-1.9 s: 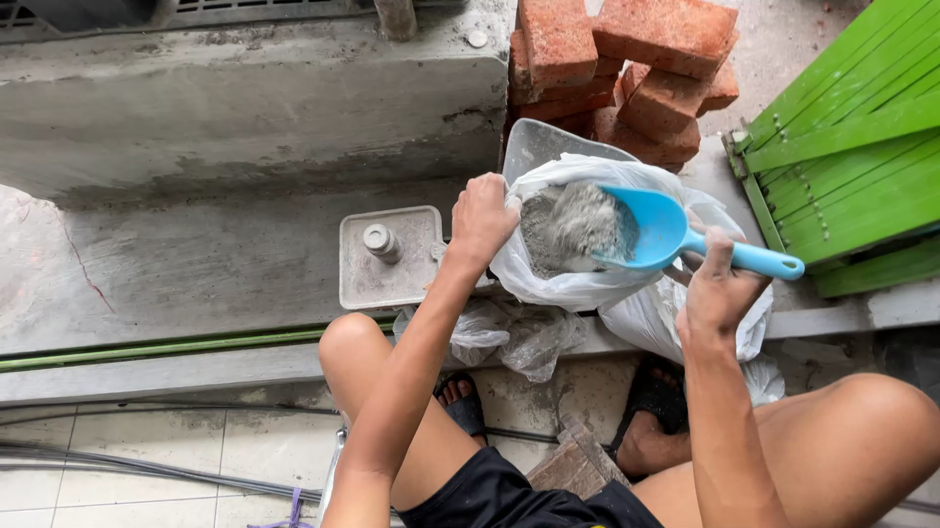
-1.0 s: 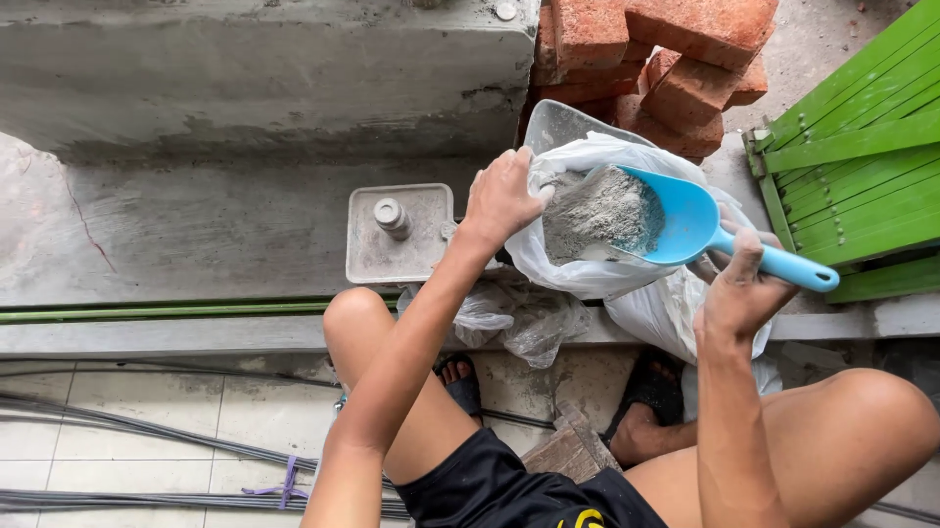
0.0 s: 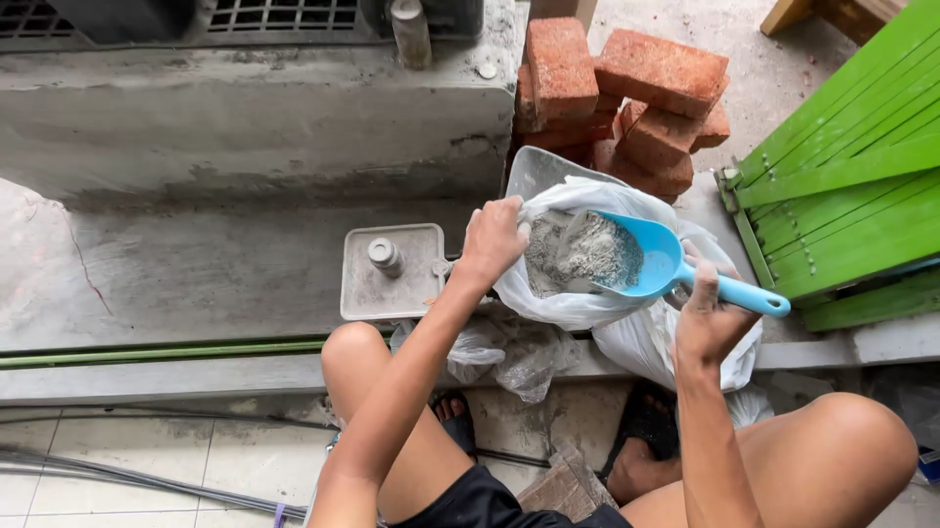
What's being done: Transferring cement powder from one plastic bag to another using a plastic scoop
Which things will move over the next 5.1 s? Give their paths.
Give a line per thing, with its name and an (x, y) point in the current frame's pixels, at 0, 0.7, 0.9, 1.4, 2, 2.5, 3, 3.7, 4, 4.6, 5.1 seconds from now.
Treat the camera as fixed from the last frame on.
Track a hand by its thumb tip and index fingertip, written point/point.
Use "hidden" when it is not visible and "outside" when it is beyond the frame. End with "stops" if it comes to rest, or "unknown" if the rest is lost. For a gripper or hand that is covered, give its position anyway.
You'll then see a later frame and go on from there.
blue plastic scoop: (665, 264) (658, 263) (656, 265) (665, 266) (659, 267) (658, 263) (661, 263) (668, 262) (674, 261) (646, 272) (610, 274)
right hand: (705, 262)/(691, 264) (699, 260)/(687, 261) (690, 259)/(679, 266) (701, 263)/(700, 268) (698, 265)/(694, 273) (693, 258)/(692, 265) (697, 261)/(697, 272) (708, 263)/(702, 270) (711, 257)/(713, 268) (666, 264)/(654, 270) (627, 269)/(616, 269)

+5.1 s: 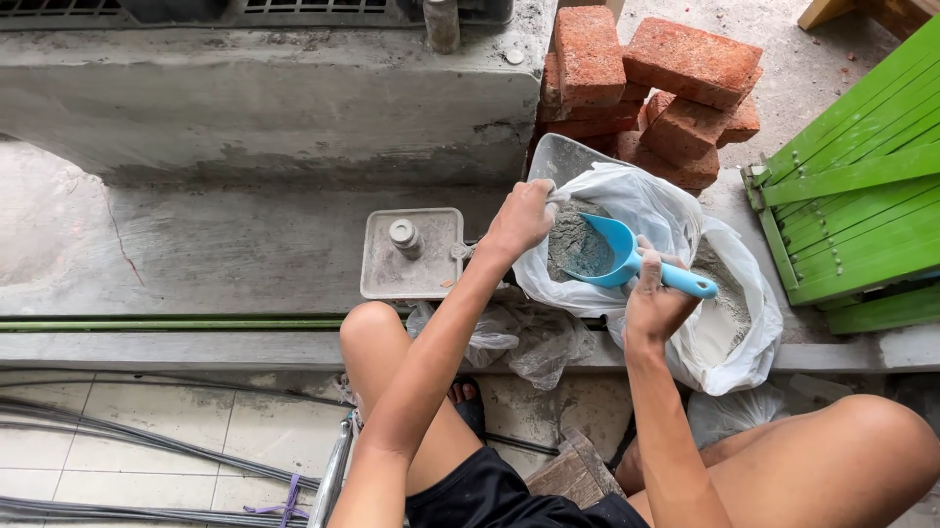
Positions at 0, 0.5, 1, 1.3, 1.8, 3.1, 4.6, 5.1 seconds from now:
blue plastic scoop: (629, 258) (631, 246) (686, 232) (715, 233) (724, 253) (797, 364) (691, 246) (631, 233)
white plastic bag of cement: (604, 241) (605, 240) (600, 233) (597, 234) (597, 238) (568, 238) (599, 239) (612, 239)
left hand: (549, 206)/(550, 209) (555, 203)/(552, 206) (561, 171)/(547, 174) (544, 159)/(538, 189) (544, 201)/(540, 204) (686, 355)/(683, 349) (591, 205)/(583, 193) (551, 203)/(571, 192)
right hand: (646, 254)/(634, 254) (657, 238)/(645, 236) (747, 238)/(722, 236) (782, 239)/(751, 244) (771, 257)/(757, 262) (826, 382)/(814, 378) (688, 290)/(673, 273) (627, 247)/(614, 223)

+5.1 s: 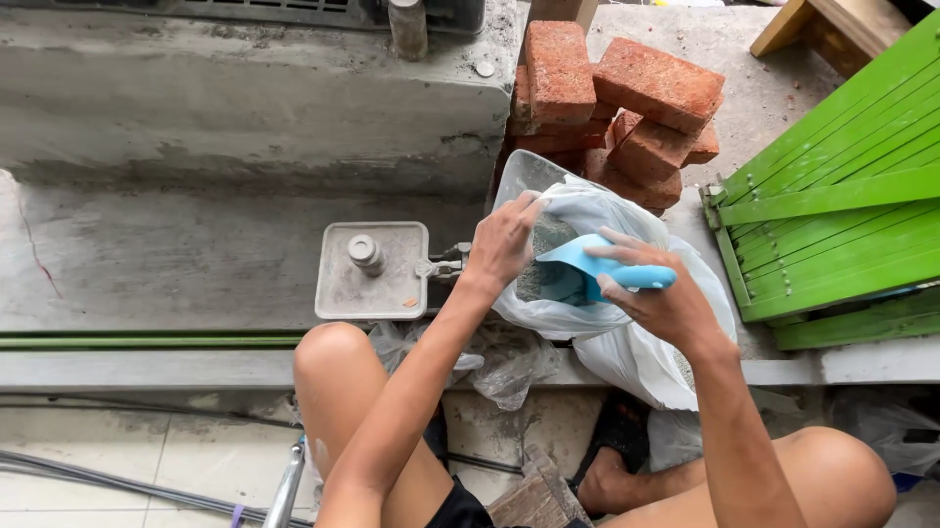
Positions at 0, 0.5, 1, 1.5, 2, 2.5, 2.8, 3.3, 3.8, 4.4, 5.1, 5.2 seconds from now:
blue plastic scoop: (602, 267) (594, 250) (623, 286) (575, 280) (620, 298) (634, 259) (625, 266) (642, 279) (626, 278) (616, 273) (602, 273) (600, 271)
white plastic bag of cement: (579, 260) (567, 262) (568, 261) (564, 266) (564, 267) (565, 272) (571, 270) (563, 266) (571, 261) stops
left hand: (520, 227)/(541, 216) (525, 222)/(546, 200) (521, 222)/(549, 191) (533, 232)/(515, 198) (510, 223)/(516, 218) (526, 235)/(497, 237) (527, 237)/(516, 236) (527, 253)/(510, 255) (550, 235)/(536, 239) (549, 235)/(525, 241) (511, 243)/(504, 238) (521, 244)/(511, 237)
right hand: (598, 281)/(585, 255) (596, 279)/(579, 258) (629, 317)/(606, 300) (576, 313)/(559, 310) (633, 331)/(607, 321) (625, 286)/(617, 272) (619, 275)/(609, 270) (656, 268)/(651, 260) (635, 263)/(633, 261) (633, 252)/(624, 259) (585, 260)/(606, 249) (597, 258)/(603, 246)

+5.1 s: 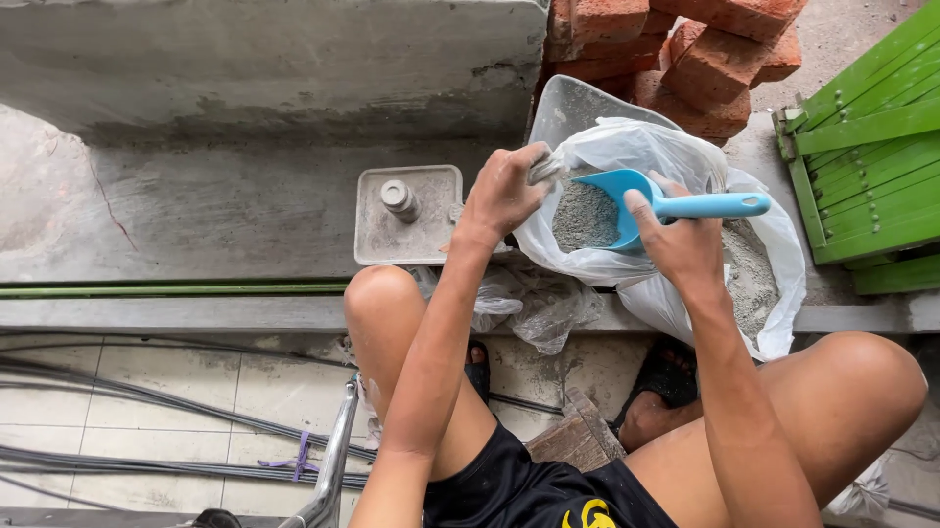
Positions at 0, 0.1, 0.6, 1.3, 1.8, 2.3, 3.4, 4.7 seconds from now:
blue plastic scoop: (646, 208) (644, 206) (661, 206) (692, 193) (734, 184) (744, 183) (744, 184) (751, 185)
left hand: (545, 180)/(537, 175) (556, 181)/(545, 173) (567, 172)/(548, 175) (558, 158)/(541, 165) (564, 139)/(547, 157) (555, 151)/(539, 113) (598, 117)/(612, 106) (580, 138)/(564, 133)
right hand: (627, 194)/(652, 182) (641, 192)/(649, 179) (659, 187)/(661, 181) (697, 175)/(688, 175) (757, 159)/(750, 164) (765, 156)/(759, 154) (756, 160)/(748, 163) (758, 161)/(751, 152)

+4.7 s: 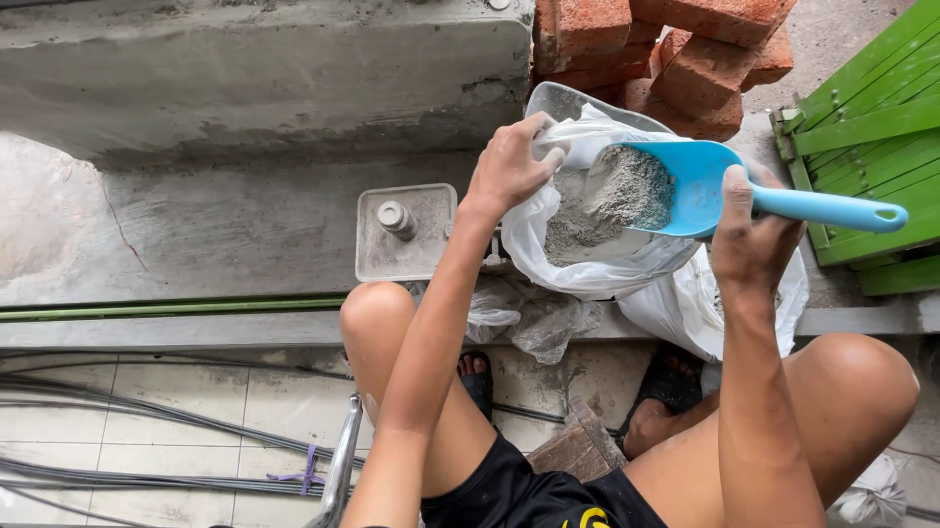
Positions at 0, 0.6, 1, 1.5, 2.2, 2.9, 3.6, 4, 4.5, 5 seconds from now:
blue plastic scoop: (734, 192) (723, 194) (736, 191) (749, 187) (672, 201) (637, 216) (660, 203) (724, 185) (746, 184) (748, 189)
left hand: (564, 150)/(549, 145) (547, 160)/(543, 162) (552, 155)/(548, 162) (542, 150)/(543, 157) (545, 157)/(517, 173) (557, 140)/(555, 151) (550, 138)/(544, 143) (529, 145)/(527, 155) (548, 141)/(534, 138) (562, 159)/(559, 129)
right hand: (738, 169)/(734, 159) (731, 169)/(721, 158) (744, 166)/(742, 155) (764, 164)/(766, 157) (660, 183)/(684, 158) (625, 201)/(640, 182) (660, 184)/(663, 179) (736, 160)/(739, 158) (762, 165)/(768, 158) (760, 163)/(768, 162)

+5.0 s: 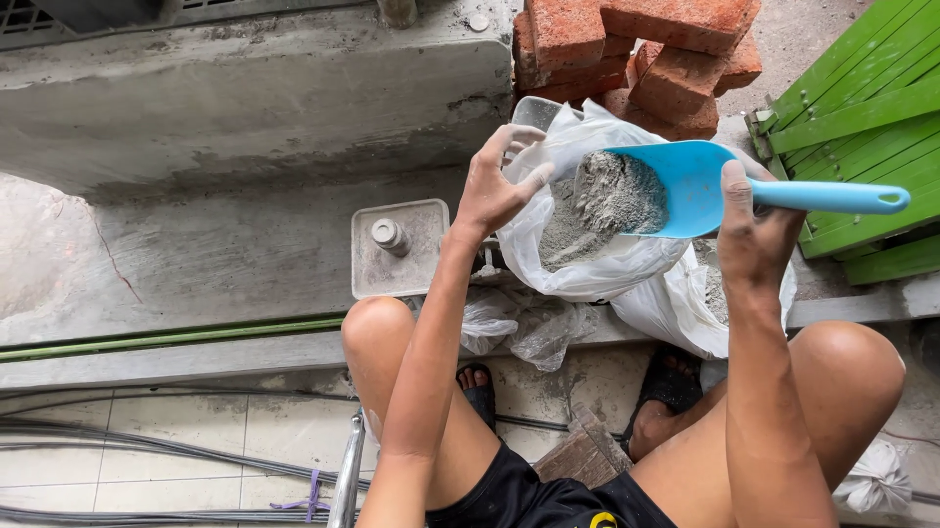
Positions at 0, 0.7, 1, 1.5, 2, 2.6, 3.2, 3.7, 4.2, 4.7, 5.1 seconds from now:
blue plastic scoop: (727, 189) (704, 192) (700, 195) (706, 192) (701, 197) (699, 200) (697, 203) (632, 221) (616, 229) (641, 217) (711, 192)
white plastic bag of cement: (590, 205) (588, 216) (584, 216) (585, 218) (582, 221) (582, 222) (577, 225) (577, 225) (587, 223) (585, 218) (576, 223)
left hand: (549, 170)/(544, 142) (539, 182)/(544, 155) (525, 178)/(535, 165) (518, 192)/(539, 164) (529, 187)/(538, 157) (533, 189)/(536, 171) (526, 179)/(532, 153) (528, 168)/(517, 170) (550, 163)/(546, 171) (543, 160)/(536, 143) (518, 169)/(526, 137)
right hand: (736, 165)/(744, 163) (708, 167)/(702, 164) (700, 169)/(706, 161) (714, 167)/(724, 169) (706, 172)/(706, 166) (705, 175)/(707, 167) (701, 180)/(704, 170) (625, 200)/(652, 181) (610, 214)/(624, 205) (644, 203)/(649, 200) (715, 173)/(721, 177)

